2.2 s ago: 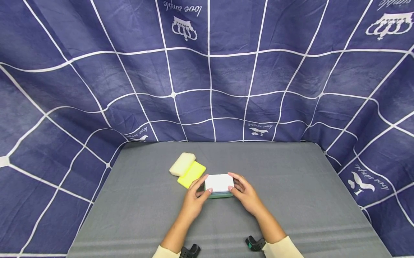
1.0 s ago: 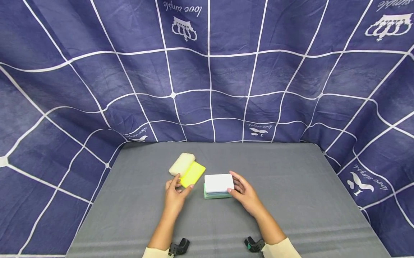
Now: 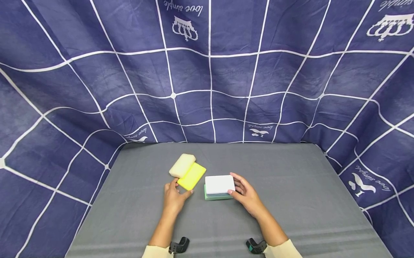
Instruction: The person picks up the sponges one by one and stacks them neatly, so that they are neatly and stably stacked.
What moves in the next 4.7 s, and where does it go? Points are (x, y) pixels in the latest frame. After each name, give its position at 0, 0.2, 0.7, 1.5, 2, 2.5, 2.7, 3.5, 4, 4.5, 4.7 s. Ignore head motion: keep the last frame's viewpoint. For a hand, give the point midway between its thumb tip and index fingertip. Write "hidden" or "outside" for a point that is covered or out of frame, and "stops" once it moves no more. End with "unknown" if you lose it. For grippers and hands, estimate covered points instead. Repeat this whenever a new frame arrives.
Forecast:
bright yellow sponge: (192, 176) (192, 176) (192, 176) (194, 176) (193, 170) (201, 169) (206, 172) (218, 180) stops
left hand: (181, 187) (181, 188) (181, 188) (182, 185) (180, 181) (185, 180) (189, 180) (202, 184) (203, 184) stops

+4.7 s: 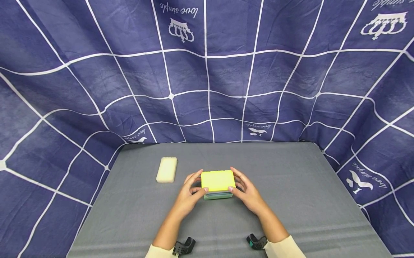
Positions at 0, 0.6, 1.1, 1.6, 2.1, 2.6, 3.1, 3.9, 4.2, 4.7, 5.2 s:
left hand: (203, 181) (203, 182) (197, 176) (178, 171) (168, 172) (160, 175) (159, 177) (160, 178) (160, 179) (159, 178) (154, 176)

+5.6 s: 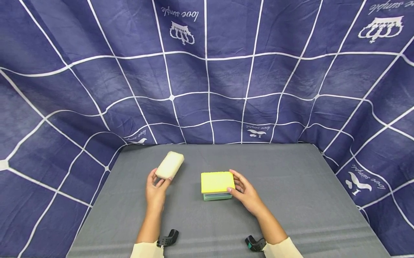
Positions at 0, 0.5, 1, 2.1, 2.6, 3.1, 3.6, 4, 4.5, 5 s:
cream sponge: (169, 166) (175, 161) (187, 163) (210, 175) (217, 177) stops
left hand: (158, 175) (162, 171) (171, 172) (194, 177) (201, 180) stops

